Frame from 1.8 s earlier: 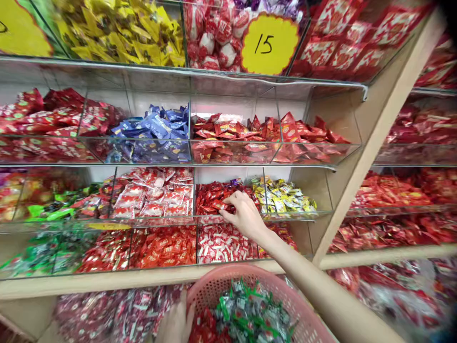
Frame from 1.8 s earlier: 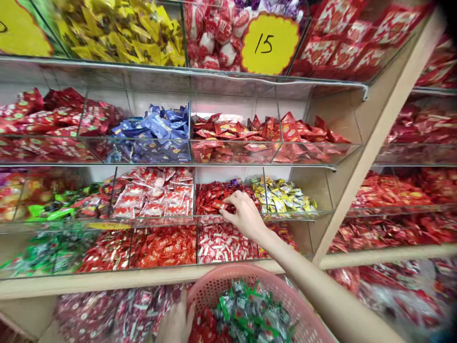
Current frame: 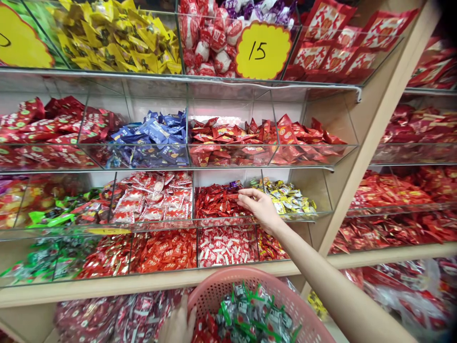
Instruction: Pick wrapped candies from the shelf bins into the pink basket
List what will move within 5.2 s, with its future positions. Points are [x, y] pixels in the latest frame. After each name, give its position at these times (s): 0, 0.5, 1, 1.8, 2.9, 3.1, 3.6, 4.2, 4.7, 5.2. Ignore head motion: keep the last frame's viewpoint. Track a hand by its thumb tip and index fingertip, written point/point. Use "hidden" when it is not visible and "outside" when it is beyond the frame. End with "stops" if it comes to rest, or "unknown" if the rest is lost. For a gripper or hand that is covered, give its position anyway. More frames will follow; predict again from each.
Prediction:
pink plastic basket: [257, 311] [255, 309] [250, 314] [248, 322] [260, 337] [260, 338] [260, 340] outside [260, 342] [263, 335]
red wrapped candy: [234, 198] [238, 195] [246, 243] [253, 262] [245, 309] [239, 304] [237, 303] [226, 321] [201, 341] hidden
left hand: [190, 307]/[186, 295] [190, 308]/[187, 296] [191, 307]/[186, 296] [191, 307]/[186, 295] [193, 305]/[189, 297] [194, 306]/[189, 298] [194, 307]/[189, 297] [195, 307]/[189, 299] [193, 299]/[193, 303] [193, 297]/[193, 300]
right hand: [239, 196]/[239, 193] [247, 196]/[246, 187] [256, 234]/[248, 224] [266, 251]/[256, 238] [240, 279]/[239, 282] [236, 288]/[233, 273] [238, 288]/[234, 264] [232, 336]/[217, 301] outside/[192, 326] outside

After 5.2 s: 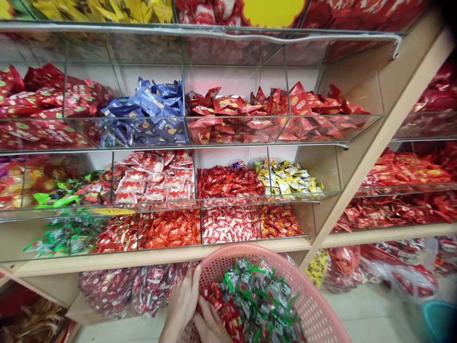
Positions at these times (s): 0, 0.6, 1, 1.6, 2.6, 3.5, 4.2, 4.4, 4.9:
pink plastic basket: [263, 300] [263, 287] [256, 278] [254, 275] [263, 303] [262, 295] [256, 278] [256, 279] [257, 282]
red wrapped candy: hidden hidden hidden [240, 182] [228, 292] [232, 304] hidden hidden hidden
left hand: [198, 269]/[198, 272] [196, 274]/[195, 268] [194, 286]/[197, 266] [189, 289]/[198, 267] [200, 270]/[198, 270] stops
right hand: [198, 342]/[186, 309] [201, 306]/[194, 296] [226, 246]/[217, 231] [243, 178]/[243, 182] [240, 287]/[236, 290] [240, 300]/[236, 298] [234, 179]/[229, 177] [234, 177]/[233, 180] [242, 169]/[240, 172]

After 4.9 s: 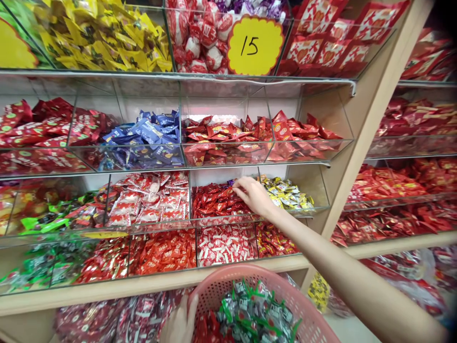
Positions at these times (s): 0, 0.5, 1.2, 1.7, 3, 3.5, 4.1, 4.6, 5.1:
pink plastic basket: [257, 310] [262, 334] [262, 333] [259, 313] [264, 327] [261, 340] [260, 332] [258, 316] [258, 313]
red wrapped candy: [235, 193] [233, 294] [231, 338] hidden hidden hidden hidden hidden hidden
red wrapped candy: hidden hidden hidden hidden [247, 200] [234, 327] [231, 336] hidden hidden
right hand: [236, 188]/[235, 192] [242, 292]/[240, 300] [238, 332]/[231, 340] [232, 250]/[225, 252] [252, 197]/[248, 199] [244, 320]/[240, 319] [239, 327]/[235, 330] [232, 282]/[231, 290] [229, 207]/[223, 204]

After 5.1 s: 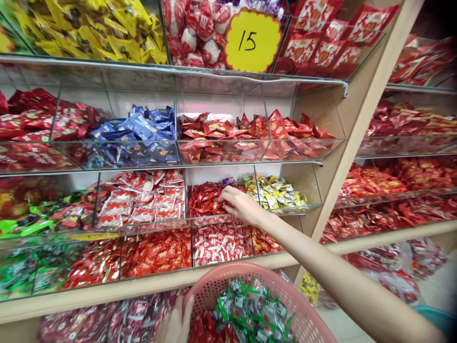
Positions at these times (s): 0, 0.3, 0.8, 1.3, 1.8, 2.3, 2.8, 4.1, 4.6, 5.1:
pink plastic basket: [254, 310] [254, 309] [256, 313] [259, 334] [260, 333] [256, 314] [253, 305] [260, 326] [257, 334] [259, 326]
red wrapped candy: hidden [216, 206] [227, 202] [221, 302] [223, 329] hidden hidden hidden hidden hidden
red wrapped candy: hidden hidden hidden hidden hidden hidden [219, 201] [233, 204] [217, 304] hidden
right hand: [225, 205]/[219, 203] [221, 205]/[217, 206] [230, 197]/[227, 200] [226, 296]/[229, 302] [229, 322]/[226, 327] [226, 287]/[222, 293] [224, 201]/[221, 200] [237, 198]/[236, 201] [226, 299]/[224, 303] [221, 299]/[215, 302]

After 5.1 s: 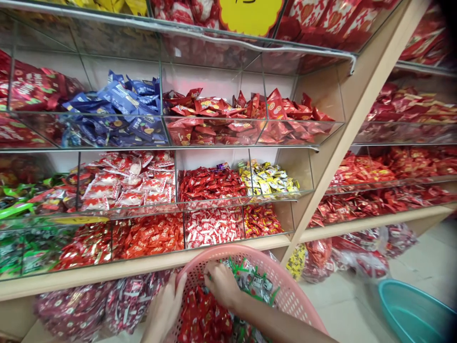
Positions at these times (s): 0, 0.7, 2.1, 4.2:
pink plastic basket: [246, 300] [242, 282] [245, 312] hidden
red wrapped candy: hidden [223, 180] [228, 290] hidden
right hand: [211, 278]/[206, 280] [228, 183]/[222, 181] [231, 301]/[222, 280] [228, 176]/[226, 180]

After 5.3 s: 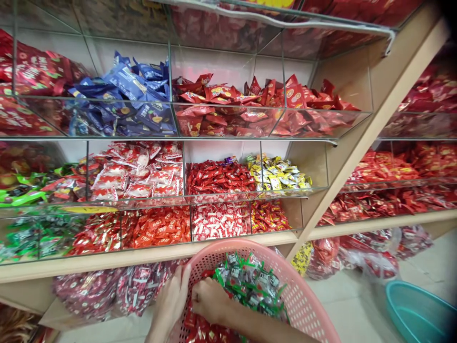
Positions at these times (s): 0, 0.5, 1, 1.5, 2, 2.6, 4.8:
pink plastic basket: [251, 297] [248, 282] [247, 276] [246, 276] [248, 279] [250, 298] hidden
red wrapped candy: hidden hidden hidden [216, 183] [222, 181] [204, 286] hidden
left hand: [189, 267]/[188, 271] [187, 268]/[187, 267] [175, 289]/[187, 266] [173, 289]/[188, 266] [186, 273]/[186, 266] [189, 267]/[187, 268] unknown
right hand: [199, 304]/[195, 305] [206, 254]/[206, 257] [214, 190]/[219, 186] [218, 186]/[218, 182] [220, 176]/[220, 174] [208, 278]/[206, 276] [203, 189]/[201, 188]

